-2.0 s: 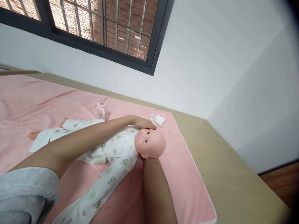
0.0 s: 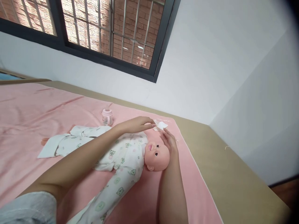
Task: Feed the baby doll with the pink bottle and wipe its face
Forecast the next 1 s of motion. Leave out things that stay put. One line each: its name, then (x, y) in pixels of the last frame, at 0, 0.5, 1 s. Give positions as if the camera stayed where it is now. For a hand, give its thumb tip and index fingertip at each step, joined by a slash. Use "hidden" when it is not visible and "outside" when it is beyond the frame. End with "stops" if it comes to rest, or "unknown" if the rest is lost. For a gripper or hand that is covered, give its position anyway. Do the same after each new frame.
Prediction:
white wipe: (163, 125) (161, 128) (146, 138)
left hand: (156, 125)/(156, 127) (149, 124)/(152, 121) (144, 137)/(148, 135)
right hand: (164, 132)/(164, 129) (165, 127)/(167, 125) (152, 132)/(153, 129)

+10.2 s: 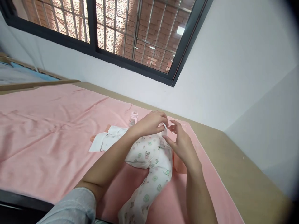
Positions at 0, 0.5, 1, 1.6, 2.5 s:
white wipe: (164, 129) (184, 131) (185, 126) (180, 129) (180, 129)
left hand: (162, 126)/(168, 129) (135, 107)/(137, 103) (130, 115)/(130, 108) (131, 119)/(132, 108) (134, 119)/(135, 111)
right hand: (166, 134)/(170, 121) (189, 130)/(188, 131) (187, 129)/(186, 124) (193, 133)/(191, 129) (195, 145)/(203, 143)

